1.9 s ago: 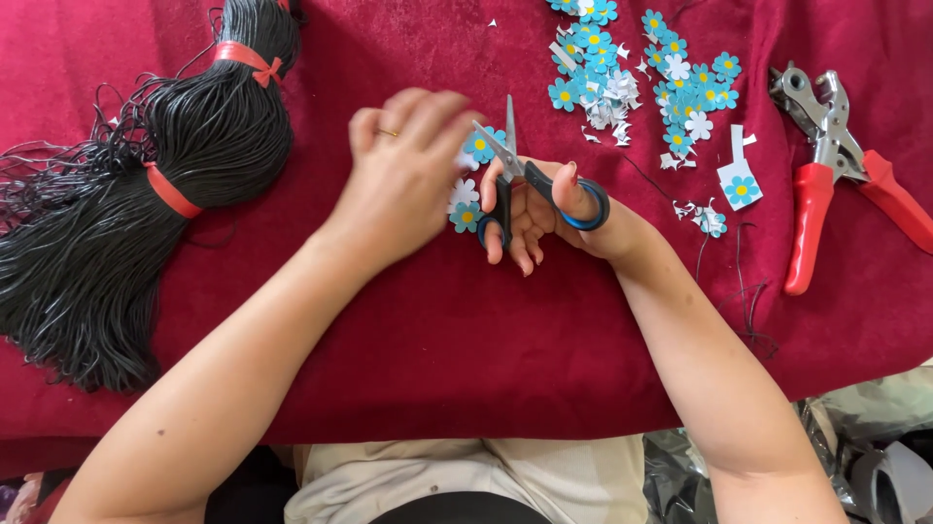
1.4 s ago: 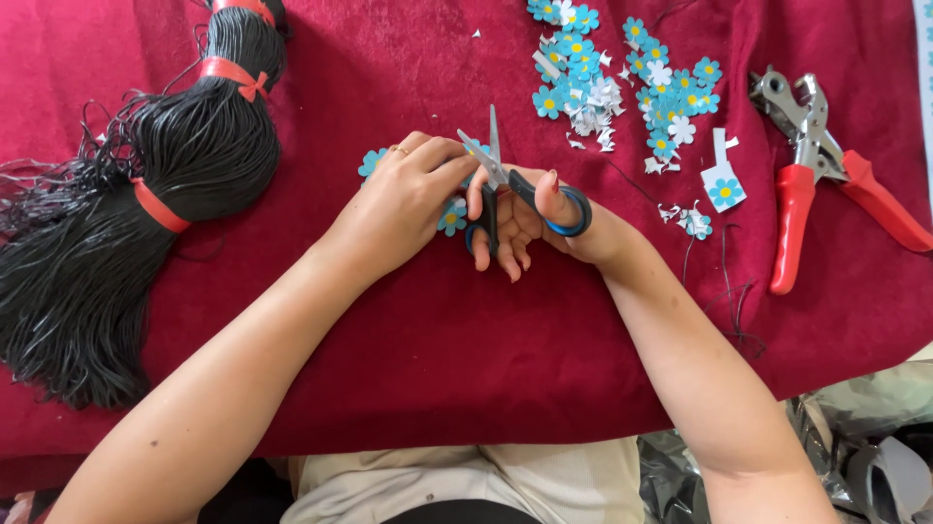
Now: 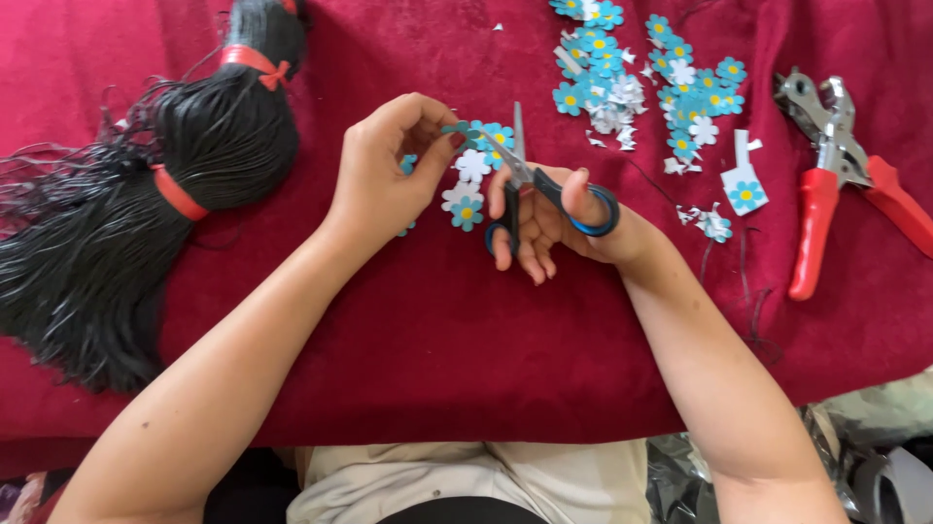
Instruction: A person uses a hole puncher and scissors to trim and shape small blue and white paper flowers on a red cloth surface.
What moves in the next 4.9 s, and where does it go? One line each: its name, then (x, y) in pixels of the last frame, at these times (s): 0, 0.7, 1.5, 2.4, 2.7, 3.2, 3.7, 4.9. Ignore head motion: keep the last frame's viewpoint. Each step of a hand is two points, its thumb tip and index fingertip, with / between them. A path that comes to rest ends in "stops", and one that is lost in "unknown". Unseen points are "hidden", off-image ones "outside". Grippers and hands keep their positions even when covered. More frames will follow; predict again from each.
scissors with black and blue handles: (522, 176) (518, 176) (516, 177) (518, 171) (518, 171) (517, 172) (543, 141) (578, 117)
blue paper flower: (459, 130) (459, 135) (459, 142) (443, 134) (446, 134) (456, 138) (429, 114) hidden
left hand: (455, 136)/(456, 130) (460, 141)/(462, 128) (460, 145)/(463, 115) (426, 148)/(459, 119) (432, 146)/(456, 129) (441, 149)/(448, 122) (403, 116)/(427, 112) (470, 160)/(473, 166)
right hand: (584, 179)/(500, 215) (584, 180)/(499, 217) (578, 182)/(496, 215) (584, 175)/(499, 216) (583, 177)/(498, 214) (581, 177)/(499, 216) (613, 156)/(513, 184) (633, 135)/(537, 145)

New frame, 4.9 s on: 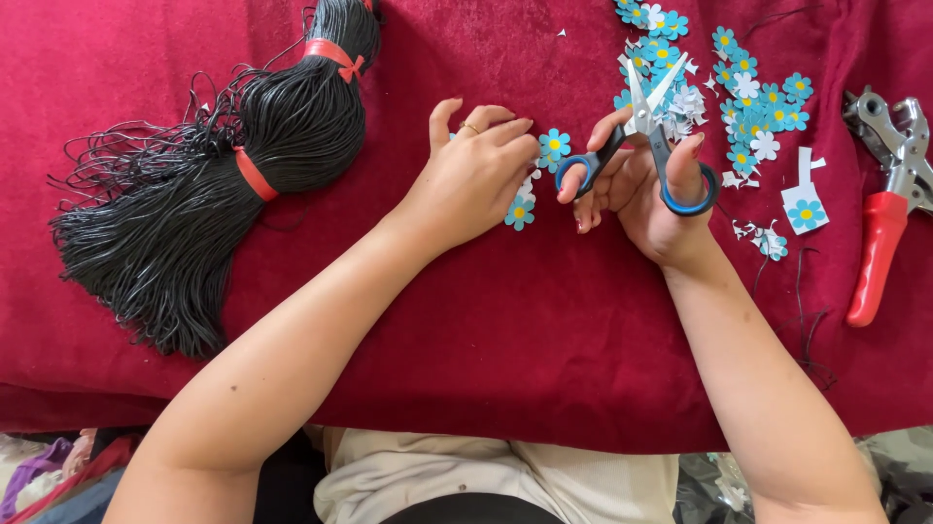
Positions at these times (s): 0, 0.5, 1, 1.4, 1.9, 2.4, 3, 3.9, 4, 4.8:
scissors with black and blue handles: (643, 124) (640, 122) (638, 124) (586, 168) (578, 175) (576, 177) (580, 181) (586, 173) (589, 172) (623, 138)
blue paper flower: hidden (521, 152) (528, 152) (519, 130) (529, 136) (527, 138) (524, 146) (524, 135) (523, 134) hidden
left hand: (523, 162)/(526, 168) (523, 167)/(524, 120) (528, 157)/(521, 123) (519, 133)/(508, 97) (528, 143)/(517, 90) (520, 147)/(524, 99) (515, 152)/(542, 134) (519, 143)/(523, 133) (518, 139)/(515, 126) (486, 166)/(489, 140)
right hand: (702, 144)/(595, 150) (698, 144)/(593, 149) (695, 145)/(592, 154) (653, 179)/(559, 210) (640, 186)/(553, 215) (640, 190)/(553, 216) (662, 183)/(560, 226) (672, 178)/(563, 221) (675, 176)/(563, 219) (706, 151)/(584, 175)

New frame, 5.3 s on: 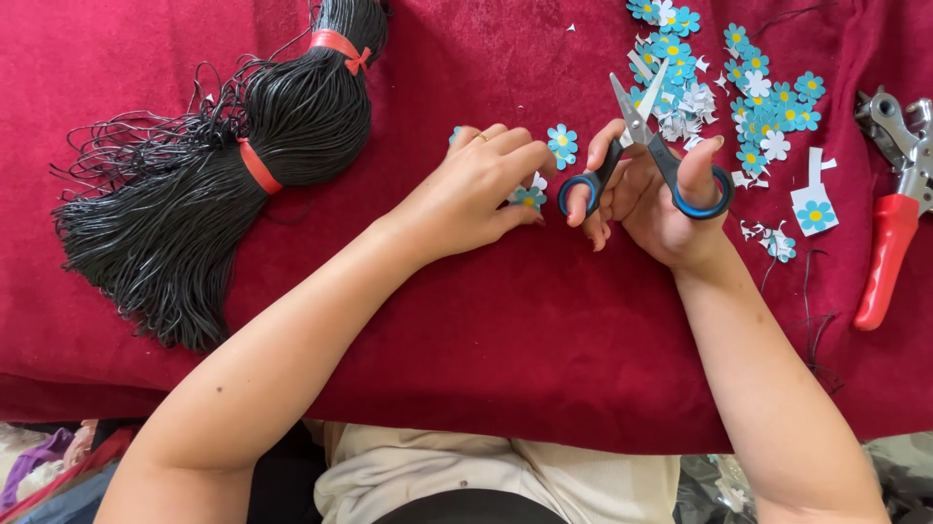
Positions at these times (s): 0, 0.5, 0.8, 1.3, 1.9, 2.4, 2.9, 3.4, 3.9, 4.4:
scissors with black and blue handles: (636, 132) (637, 131) (638, 131) (616, 149) (588, 175) (582, 178) (584, 177) (589, 173) (604, 157) (606, 154)
blue paper flower: (528, 199) (525, 170) (526, 154) (529, 126) (526, 114) (532, 122) (533, 126) (519, 118) (485, 133) hidden
left hand: (540, 217)/(543, 182) (535, 175)/(547, 168) (536, 159)/(533, 158) (510, 123)/(531, 106) (517, 119)/(529, 92) (531, 124)/(535, 112) (527, 126)/(532, 119) (518, 117)/(508, 116) (475, 121)/(469, 121) (526, 158)/(524, 131)
right hand: (722, 148)/(591, 171) (722, 147)/(592, 170) (721, 147)/(594, 171) (693, 161)/(576, 189) (658, 185)/(563, 217) (648, 191)/(557, 218) (652, 191)/(559, 218) (663, 182)/(561, 214) (676, 170)/(567, 197) (675, 169)/(569, 195)

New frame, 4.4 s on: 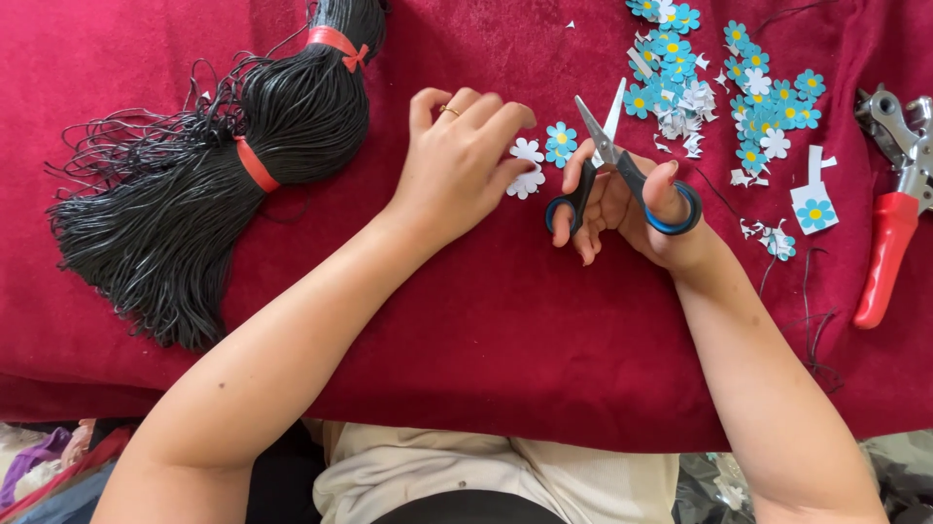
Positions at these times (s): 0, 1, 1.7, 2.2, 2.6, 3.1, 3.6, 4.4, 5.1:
scissors with black and blue handles: (606, 153) (606, 153) (601, 159) (588, 171) (585, 172) (588, 170) stops
blue paper flower with white back: (526, 151) (518, 154) (536, 126) (532, 129) (533, 132) (509, 106) (495, 104) hidden hidden
left hand: (527, 156)/(524, 130) (531, 150)/(528, 159) (524, 131)/(528, 77) (522, 132)/(532, 118) (522, 137)/(539, 129) (496, 115)/(528, 76) (485, 112)/(500, 98) (514, 158)/(518, 131) (524, 155)/(522, 157)
right hand: (676, 167)/(569, 194) (677, 168)/(570, 193) (671, 172)/(566, 199) (654, 186)/(560, 213) (653, 186)/(559, 213) (656, 184)/(562, 213) stops

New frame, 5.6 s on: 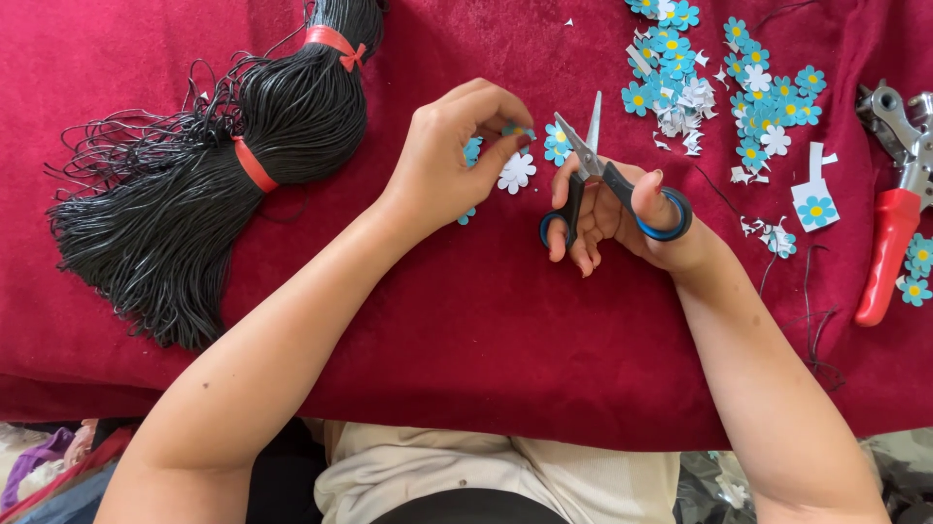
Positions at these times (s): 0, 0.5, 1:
right hand: (659, 179)/(560, 207) (652, 181)/(558, 212) (642, 188)/(555, 216)

